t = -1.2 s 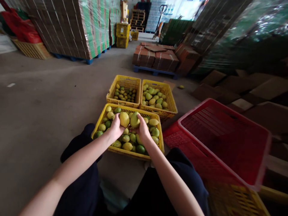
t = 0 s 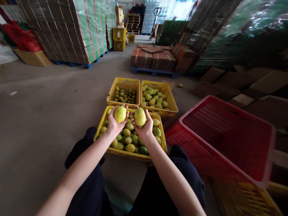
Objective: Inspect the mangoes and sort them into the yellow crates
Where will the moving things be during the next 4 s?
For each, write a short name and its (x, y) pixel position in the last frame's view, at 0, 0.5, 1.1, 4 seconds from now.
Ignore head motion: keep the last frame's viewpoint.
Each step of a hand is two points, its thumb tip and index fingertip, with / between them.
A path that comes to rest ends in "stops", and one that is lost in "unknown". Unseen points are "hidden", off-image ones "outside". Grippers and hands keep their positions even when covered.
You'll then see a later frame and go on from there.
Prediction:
left hand: (118, 106)/(122, 102) (119, 109)/(123, 104) (119, 110)/(123, 106) (128, 118)/(125, 119)
right hand: (144, 109)/(137, 107) (144, 112)/(138, 107) (142, 112)/(138, 108) (188, 117)/(190, 114)

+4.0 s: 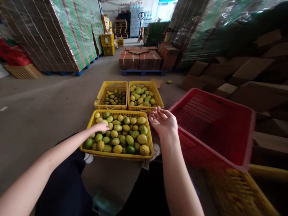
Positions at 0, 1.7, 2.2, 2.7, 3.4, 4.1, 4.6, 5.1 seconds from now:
large yellow-green mango: hidden (141, 115) (141, 113) (136, 114) (122, 113) (119, 114) (116, 114) (116, 114)
left hand: (112, 119)/(108, 120) (114, 127)/(112, 125) unknown
right hand: (158, 111)/(161, 107) (144, 108)/(139, 109) (144, 105)/(139, 107) (139, 106)/(134, 108) (116, 119)/(124, 108) (116, 118)/(122, 109) (119, 114)/(121, 113) (117, 114)/(119, 114)

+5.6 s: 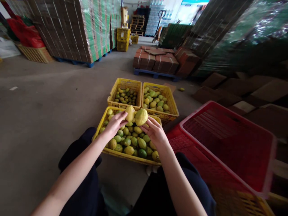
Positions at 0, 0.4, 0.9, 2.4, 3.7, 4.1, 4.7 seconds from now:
large yellow-green mango: (141, 117) (144, 118) (143, 117) (144, 122) (145, 126) (146, 126) (155, 125)
small yellow mango: (129, 113) (132, 115) (132, 113) (125, 120) (128, 124) (129, 127) (128, 109)
left hand: (129, 113)/(129, 111) (132, 115)/(131, 114) (128, 114)/(129, 110) (127, 111)/(133, 109) (128, 106)/(131, 116) (133, 109)/(132, 120) unknown
right hand: (147, 120)/(146, 117) (145, 120)/(142, 119) (147, 122)/(147, 118) (146, 118)/(143, 115) (152, 114)/(146, 117) (152, 114)/(147, 119) (159, 120)/(157, 118)

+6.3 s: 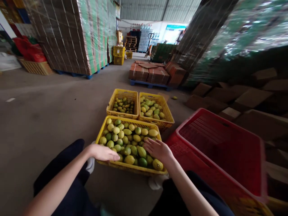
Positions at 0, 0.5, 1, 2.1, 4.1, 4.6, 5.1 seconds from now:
elongated green-yellow mango: hidden hidden (133, 126) (152, 137) hidden hidden (132, 121)
left hand: (120, 156)/(119, 158) (120, 129)/(117, 128) (136, 130)/(132, 123) (113, 131)/(116, 127) (124, 117)/(128, 118) (123, 116)/(126, 114) (125, 119)/(129, 120)
right hand: (153, 139)/(148, 135) (170, 137)/(166, 131) (161, 135)/(157, 133) (156, 132)/(152, 131) unknown

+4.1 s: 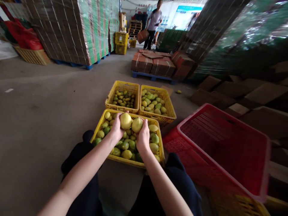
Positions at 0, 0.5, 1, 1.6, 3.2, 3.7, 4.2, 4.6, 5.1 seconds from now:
elongated green-yellow mango: hidden hidden (130, 117) (116, 115) (122, 118) (123, 118) (119, 117) (118, 117) (119, 119)
plump yellow mango: (126, 121) (123, 118) (122, 125) (136, 121) (132, 123) (133, 124) (132, 121) stops
left hand: (122, 112)/(126, 113) (121, 111)/(125, 109) (123, 114)/(128, 116) (112, 105)/(118, 110) (120, 114)/(123, 111) (121, 114)/(123, 111) (117, 108)/(121, 110) (113, 107)/(118, 110) (117, 111)/(118, 111)

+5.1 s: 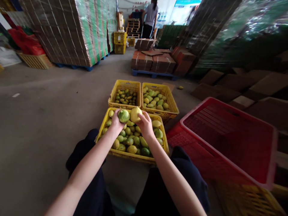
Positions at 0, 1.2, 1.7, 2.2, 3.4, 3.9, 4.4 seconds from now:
elongated green-yellow mango: (123, 116) (129, 178) hidden hidden hidden hidden hidden
plump yellow mango: (136, 115) (166, 131) (140, 148) (158, 116) hidden hidden hidden
left hand: (121, 108)/(122, 108) (141, 176)/(137, 174) (126, 135)/(126, 137) (120, 136)/(119, 133) (120, 137)/(120, 136) (135, 145)/(133, 142) (150, 111)/(148, 116)
right hand: (138, 114)/(138, 112) (168, 124)/(165, 122) (139, 139)/(137, 142) (162, 112)/(157, 112) (154, 127)/(152, 127) (161, 123)/(160, 123) (158, 117)/(153, 120)

